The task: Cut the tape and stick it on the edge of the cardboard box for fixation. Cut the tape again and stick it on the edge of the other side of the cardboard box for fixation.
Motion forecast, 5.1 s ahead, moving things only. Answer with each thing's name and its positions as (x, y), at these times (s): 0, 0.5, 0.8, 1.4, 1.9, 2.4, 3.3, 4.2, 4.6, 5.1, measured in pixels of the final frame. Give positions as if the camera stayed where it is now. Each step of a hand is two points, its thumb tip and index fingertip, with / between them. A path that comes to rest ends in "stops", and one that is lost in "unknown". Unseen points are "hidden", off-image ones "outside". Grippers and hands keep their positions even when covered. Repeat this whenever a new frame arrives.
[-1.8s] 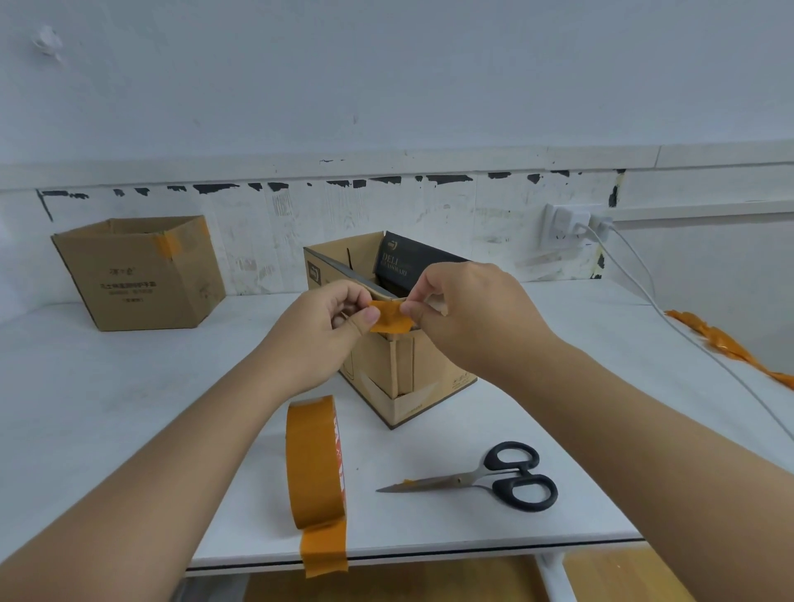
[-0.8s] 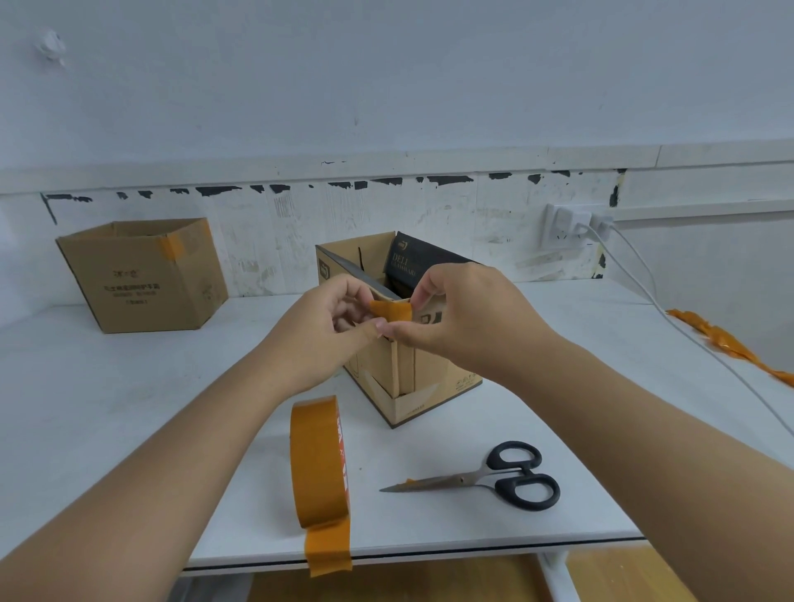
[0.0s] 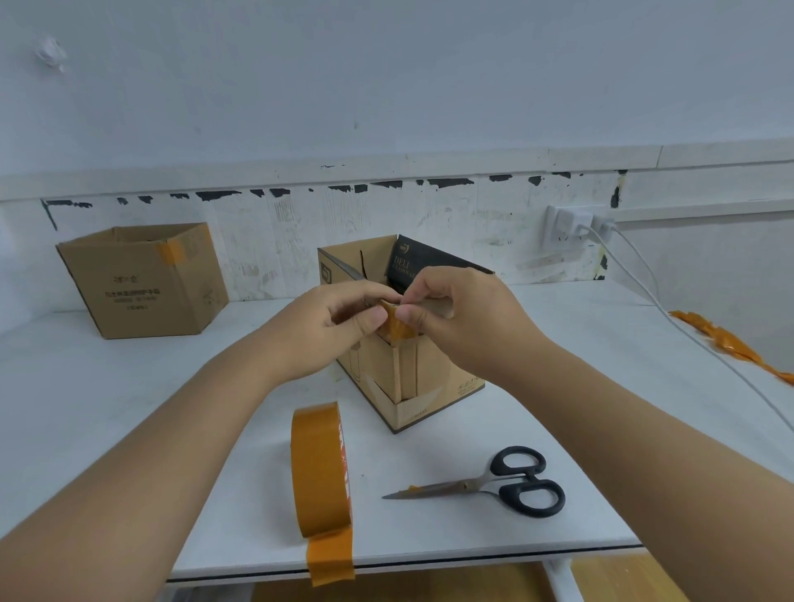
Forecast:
left hand: (390, 311)/(409, 296) (394, 308)/(399, 317) (391, 314)/(404, 314) (388, 306)/(401, 317) (390, 322)/(402, 313) (392, 331)/(403, 310) (392, 336)/(399, 313) (321, 365)/(304, 313) (299, 572)/(309, 575) (327, 567)/(348, 562)
right hand: (395, 306)/(398, 308) (393, 308)/(402, 312) (396, 307)/(403, 312) (394, 311)/(403, 314) (394, 315)/(400, 310) (395, 331)/(404, 309) (393, 338)/(404, 307) (418, 346)/(398, 322) (341, 503)/(345, 440) (314, 525)/(328, 518)

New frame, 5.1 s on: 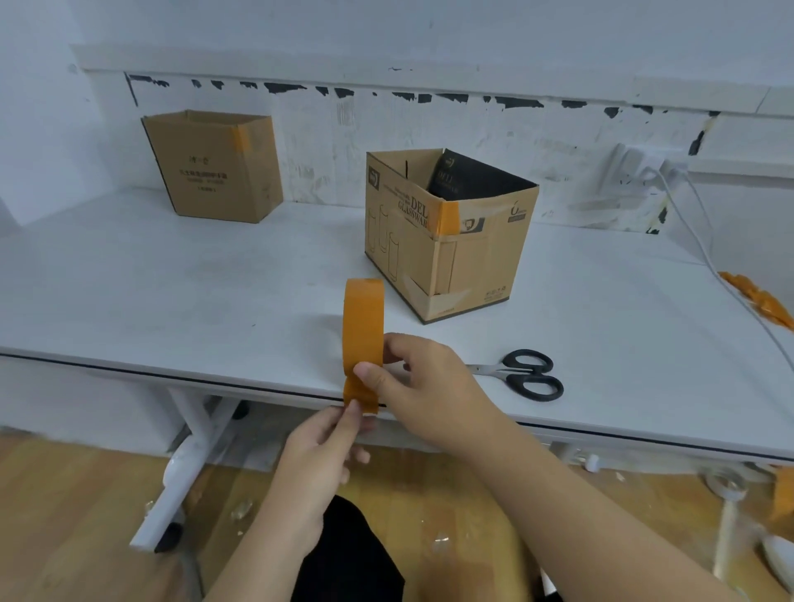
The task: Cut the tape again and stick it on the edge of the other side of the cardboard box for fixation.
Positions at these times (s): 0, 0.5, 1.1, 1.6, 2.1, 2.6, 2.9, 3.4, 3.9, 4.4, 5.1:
black-handled scissors: (495, 371) (495, 371) (495, 371) (495, 371) (495, 371) (495, 371) (495, 371) (495, 371) (492, 375) (490, 435) (450, 453)
left hand: (359, 399)/(373, 406) (355, 409)/(365, 447) (353, 454)/(352, 507) (362, 460)/(366, 495) (363, 434)/(367, 461) (369, 413)/(378, 444) (371, 450)/(374, 442) (349, 393)/(364, 407) (362, 436)/(362, 414) (367, 422)/(377, 435) (367, 428)/(378, 426)
right hand: (355, 361)/(363, 366) (356, 365)/(365, 365) (360, 365)/(376, 375) (361, 355)/(376, 363) (363, 365)/(368, 352) (367, 369)/(367, 348) (364, 370)/(365, 343) (512, 358)/(490, 346) (523, 375)/(517, 361) (526, 457)/(520, 451) (473, 475)/(485, 463)

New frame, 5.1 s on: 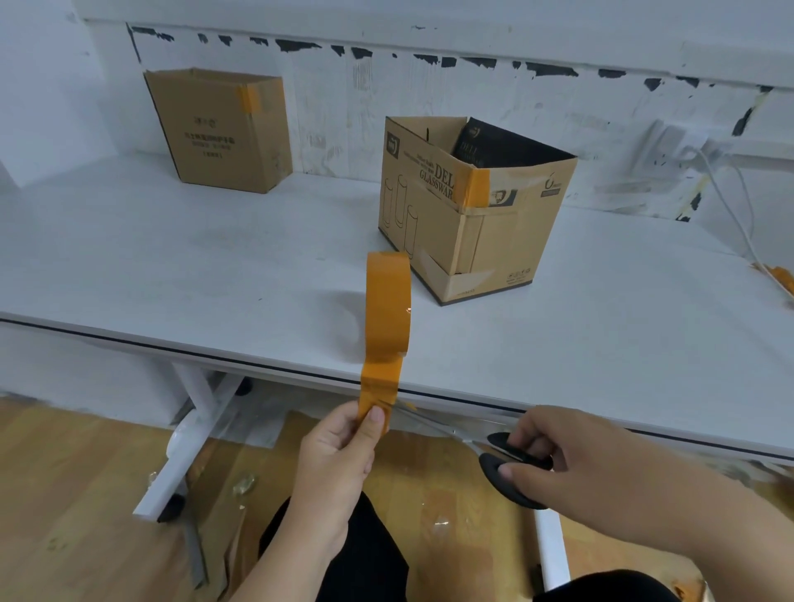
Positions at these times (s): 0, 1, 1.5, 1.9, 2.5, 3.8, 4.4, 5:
black-handled scissors: (469, 442) (505, 425) (513, 362) stops
short orange tape piece: hidden (356, 460) (392, 370) (480, 306) (478, 239) (462, 224) stops
left hand: (379, 411)/(390, 410) (362, 455)/(374, 443) (411, 400)/(392, 338) (521, 332)/(501, 252) (474, 232)/(480, 234) (456, 211)/(466, 205) (459, 207)/(458, 208) (459, 205)/(447, 204)
right hand: (495, 467)/(506, 455) (540, 430)/(535, 406) (543, 357)/(535, 339) (490, 312)/(473, 307) (489, 226)/(484, 249) (474, 220)/(481, 223) (477, 219)/(487, 228) (472, 209)/(485, 213)

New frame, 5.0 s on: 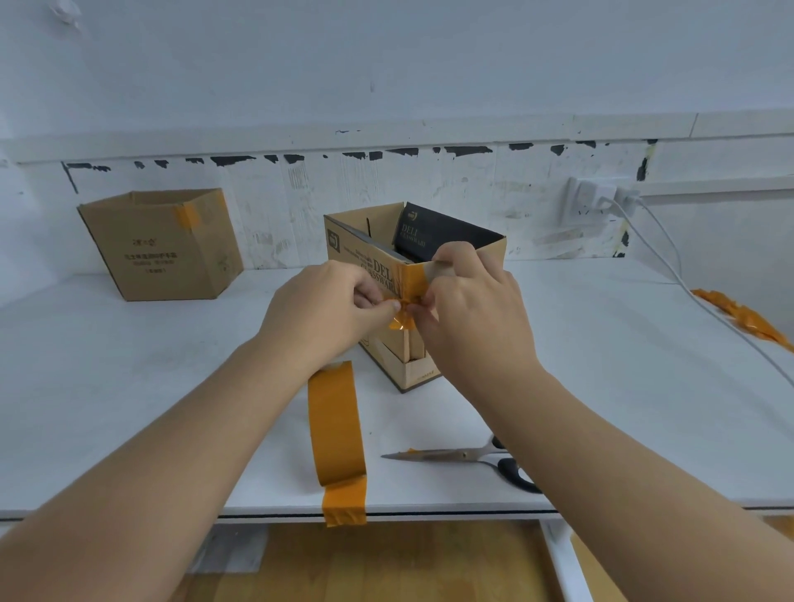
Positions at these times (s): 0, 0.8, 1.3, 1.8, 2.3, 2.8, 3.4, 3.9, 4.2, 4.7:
left hand: (399, 299)/(388, 298) (401, 299)/(415, 257) (407, 297)/(405, 269) (395, 306)/(406, 264) (405, 327)/(405, 262) (405, 318)/(404, 263) (402, 301)/(404, 265) (399, 298)/(406, 268) (399, 301)/(405, 269) (402, 316)/(405, 262)
right hand: (412, 302)/(426, 301) (411, 300)/(428, 262) (404, 298)/(418, 266) (406, 309)/(412, 263) (409, 323)/(414, 264) (408, 320)/(417, 264) (407, 302)/(411, 265) (399, 297)/(407, 266) (395, 300)/(407, 269) (401, 328)/(406, 264)

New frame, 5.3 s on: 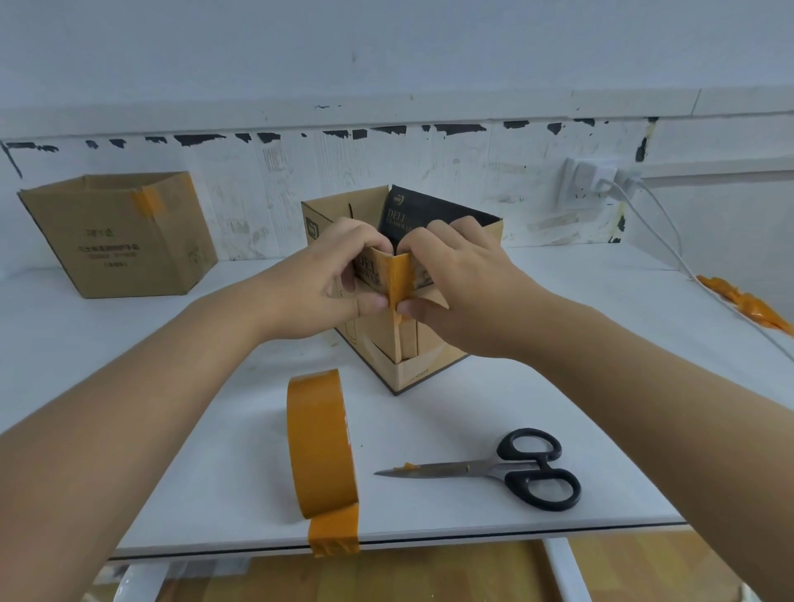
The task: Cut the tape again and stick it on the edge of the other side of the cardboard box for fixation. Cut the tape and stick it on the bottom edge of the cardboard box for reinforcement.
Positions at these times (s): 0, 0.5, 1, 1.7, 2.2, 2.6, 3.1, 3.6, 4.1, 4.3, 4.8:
orange tape roll: (321, 443) (321, 443) (321, 443) (321, 443) (321, 443) (322, 443) (327, 442) (327, 437) (322, 452) (322, 462) (308, 446)
left hand: (386, 298)/(394, 256) (389, 291)/(396, 256) (387, 291)/(394, 259) (379, 276)/(369, 193) (288, 350)/(292, 305) (286, 529)/(278, 523) (305, 541)/(341, 549) (328, 548)/(344, 569) outside outside outside
right hand: (397, 308)/(398, 255) (397, 294)/(398, 257) (396, 293)/(402, 260) (400, 288)/(404, 250) (405, 353)/(389, 310) (310, 509)/(325, 447) (330, 507)/(351, 523) (337, 503)/(345, 506) (343, 511)/(348, 526) (340, 522)/(352, 533) (322, 512)/(330, 507)

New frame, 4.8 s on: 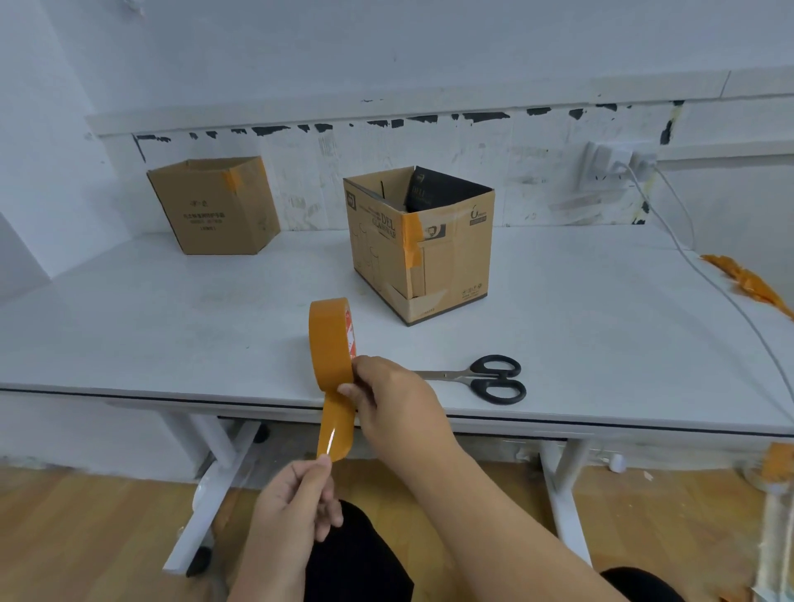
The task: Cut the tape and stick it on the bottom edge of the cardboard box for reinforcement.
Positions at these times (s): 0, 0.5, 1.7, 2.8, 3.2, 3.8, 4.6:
black-handled scissors: (462, 376) (462, 376) (462, 376) (451, 462) (425, 450) (409, 443) (440, 452)
left hand: (329, 465)/(332, 500) (336, 458)/(336, 489) (323, 405)/(366, 419) (350, 446)/(360, 451) (348, 451)/(357, 453) (354, 447)/(368, 448) (349, 496)/(356, 515)
right hand: (337, 380)/(344, 383) (338, 379)/(347, 384) (464, 352)/(444, 343) (472, 481)/(483, 474) (444, 466)/(448, 453) (422, 447)/(444, 444) (455, 454)/(460, 435)

